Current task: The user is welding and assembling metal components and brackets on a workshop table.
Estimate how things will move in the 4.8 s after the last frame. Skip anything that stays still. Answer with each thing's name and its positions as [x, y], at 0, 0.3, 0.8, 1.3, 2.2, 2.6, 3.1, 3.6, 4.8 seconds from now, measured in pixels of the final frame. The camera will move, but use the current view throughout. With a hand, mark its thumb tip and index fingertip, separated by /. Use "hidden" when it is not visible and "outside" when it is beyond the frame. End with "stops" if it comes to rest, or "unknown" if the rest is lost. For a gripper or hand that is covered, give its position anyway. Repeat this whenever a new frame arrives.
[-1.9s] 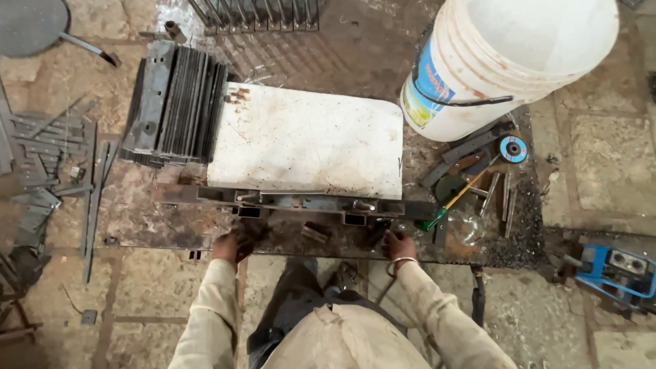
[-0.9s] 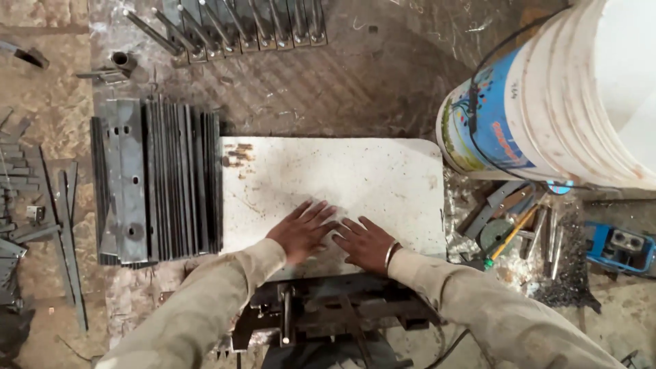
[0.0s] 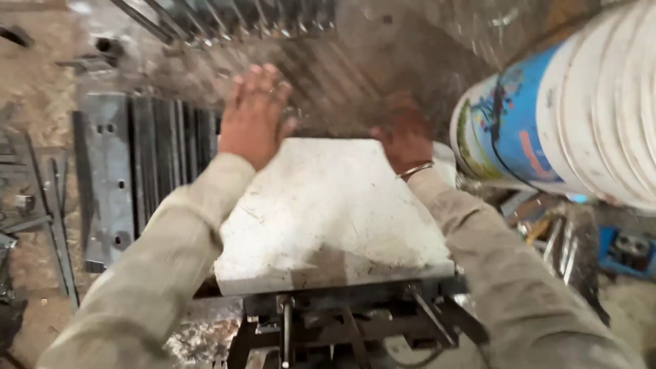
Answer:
steel bracket with two rods: [348, 301] [345, 292] [353, 267] [346, 155] [339, 155] [340, 156] [340, 152] [344, 152] outside
left hand: [280, 126]/[278, 108] [325, 278]/[321, 273] [332, 261]/[327, 257] [318, 156]/[313, 156] [284, 223]/[261, 230] [285, 225]/[264, 229] [281, 275]/[272, 271] [299, 339]/[295, 324] unknown
right hand: [379, 138]/[399, 118] [378, 290]/[374, 269] [375, 256]/[374, 250] [383, 176]/[386, 166] [396, 223]/[411, 226] [395, 223]/[410, 224] [398, 220]/[409, 223] [419, 159]/[426, 152] outside

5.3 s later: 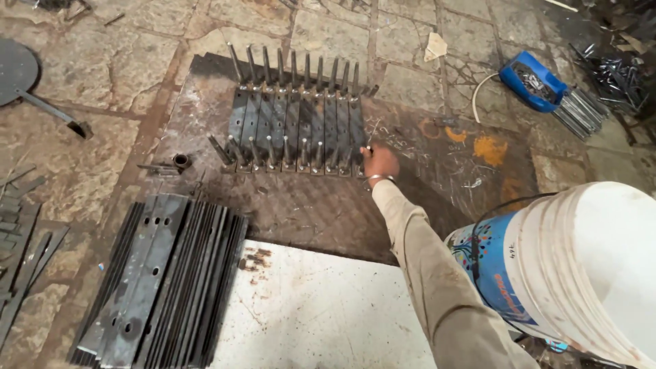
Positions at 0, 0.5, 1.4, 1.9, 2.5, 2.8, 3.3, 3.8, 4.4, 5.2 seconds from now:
flat steel plate with holes: [145, 277] [145, 277] [143, 264] [164, 338] outside outside outside outside outside outside
right hand: [362, 147]/[371, 149] [367, 203]/[377, 204] outside outside outside outside outside outside outside outside

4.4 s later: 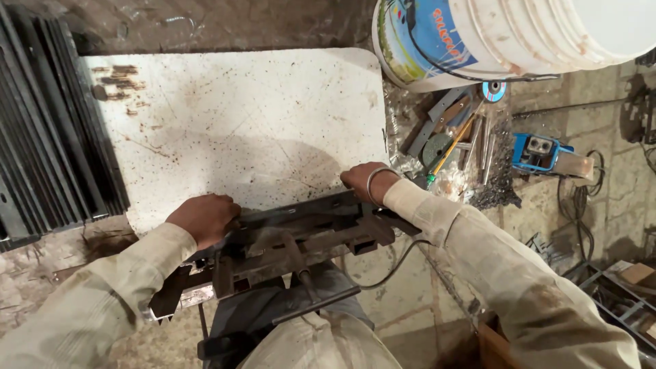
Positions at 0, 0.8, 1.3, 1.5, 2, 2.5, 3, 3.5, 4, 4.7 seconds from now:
T-handle clamp screw: [316, 304] [316, 304] [316, 304] [316, 304] [301, 245] [299, 239] [329, 259] [341, 267] [321, 279] [292, 308]
left hand: [233, 223]/[232, 219] [224, 231]/[245, 222] [261, 227]/[270, 218] [265, 223]/[270, 219] [255, 214]/[272, 206] [263, 208]/[273, 198] [274, 210]/[277, 208] [277, 213]/[278, 210] stops
right hand: [356, 193]/[351, 187] [364, 199]/[357, 195] [380, 171]/[378, 157] [399, 246]/[399, 239] [295, 261]/[325, 239] [278, 248]/[321, 238] [267, 252]/[299, 236] [256, 238]/[293, 218] [288, 306]/[307, 292] [321, 315]/[295, 286]

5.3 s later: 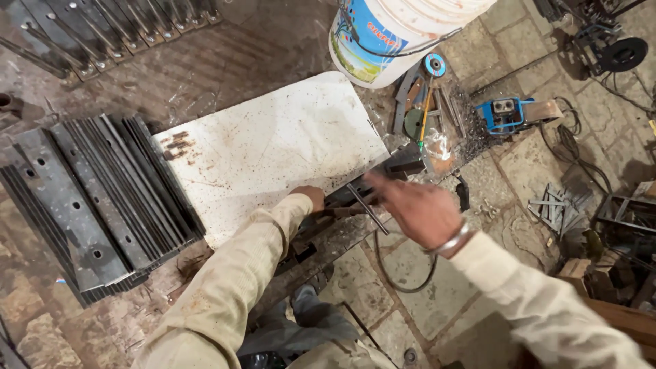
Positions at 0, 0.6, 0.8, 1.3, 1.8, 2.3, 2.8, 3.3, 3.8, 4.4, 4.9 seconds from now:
flat steel plate with holes: [333, 199] [332, 200] [331, 198] [320, 203] [342, 201] stops
T-handle clamp screw: [367, 208] [362, 211] [359, 210] [346, 202] [349, 201] [346, 202] [355, 196] [369, 212] [354, 211] [381, 205] [381, 205]
left hand: [320, 207]/[316, 203] [318, 209]/[313, 207] [317, 205]/[311, 203] [311, 199]/[310, 197] [291, 186]/[285, 171] [369, 187]/[316, 186] [368, 193]/[335, 180] [347, 215]/[338, 205] [347, 206]/[327, 208] [401, 276]/[373, 279] [432, 252]/[413, 245]
right hand: [378, 202]/[376, 170] [365, 237]/[369, 214] [353, 233]/[368, 211] [338, 206]/[364, 200] [411, 250]/[418, 228] [429, 254]/[427, 242] [399, 248]/[395, 228] [401, 233]/[403, 222] [439, 164]/[438, 164] [434, 119]/[440, 118] [413, 168]/[414, 165]

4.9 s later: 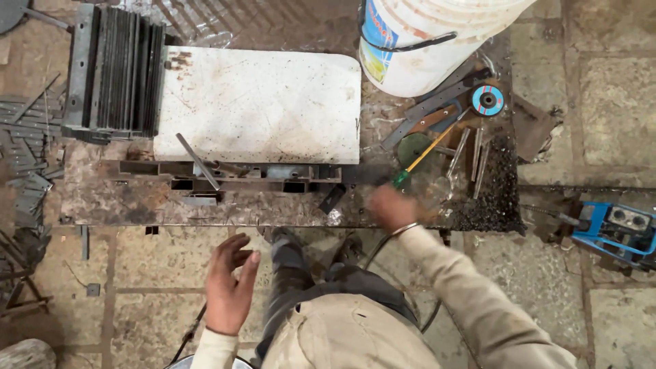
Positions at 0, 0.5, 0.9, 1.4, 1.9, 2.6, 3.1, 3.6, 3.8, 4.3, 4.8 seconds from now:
short steel rod: [458, 152] [456, 149] [479, 142] [316, 152] [304, 169] [314, 172] stops
short metal channel block: [332, 198] [332, 198] [332, 198] [332, 198] [332, 198] [332, 197] [349, 219] [337, 226] [342, 225] [327, 167] [309, 171]
left hand: [254, 255]/[244, 237] [289, 266]/[280, 246] [317, 205]/[300, 182] [302, 183]/[278, 148] [310, 181]/[302, 164] [321, 180]/[309, 166] [322, 180]/[309, 166] [322, 180]/[309, 166] [323, 180]/[311, 164] [327, 187]/[312, 166] [324, 182]/[313, 170]
right hand: [378, 197]/[384, 195] [441, 166]/[461, 166] [470, 153]/[483, 156] [320, 159]/[327, 148] [302, 176]/[304, 167] [338, 214]/[328, 197] [346, 230]/[347, 209] [344, 227]/[334, 205] [348, 213]/[335, 199] [331, 180]/[328, 153] [312, 177]/[320, 161]

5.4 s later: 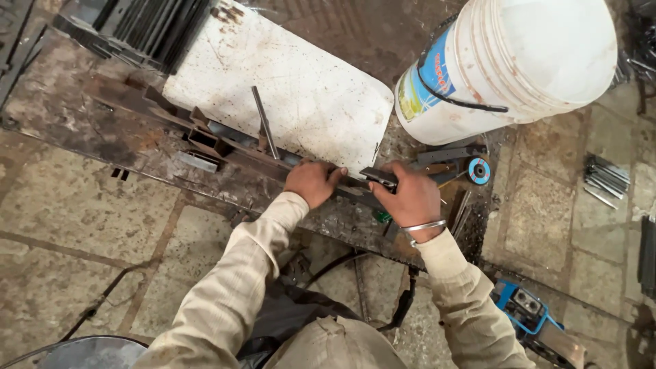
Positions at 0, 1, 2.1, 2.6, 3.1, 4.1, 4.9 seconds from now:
short metal channel block: [379, 178] [337, 176] [345, 174] stops
black welding torch: [405, 300] [405, 300] [399, 301] [384, 323] [352, 252] [345, 239] [342, 239]
left hand: [345, 170]/[337, 178] [336, 194]/[331, 157] [336, 185]/[298, 190] [326, 200]/[310, 173] [318, 190]/[315, 163] [320, 191]/[318, 170] [316, 194]/[318, 172]
right hand: [370, 184]/[384, 171] [340, 184]/[349, 157] [386, 308]/[396, 304] [376, 338]/[382, 326] [341, 263]/[341, 262] [334, 246]/[333, 251] [332, 247]/[332, 255]

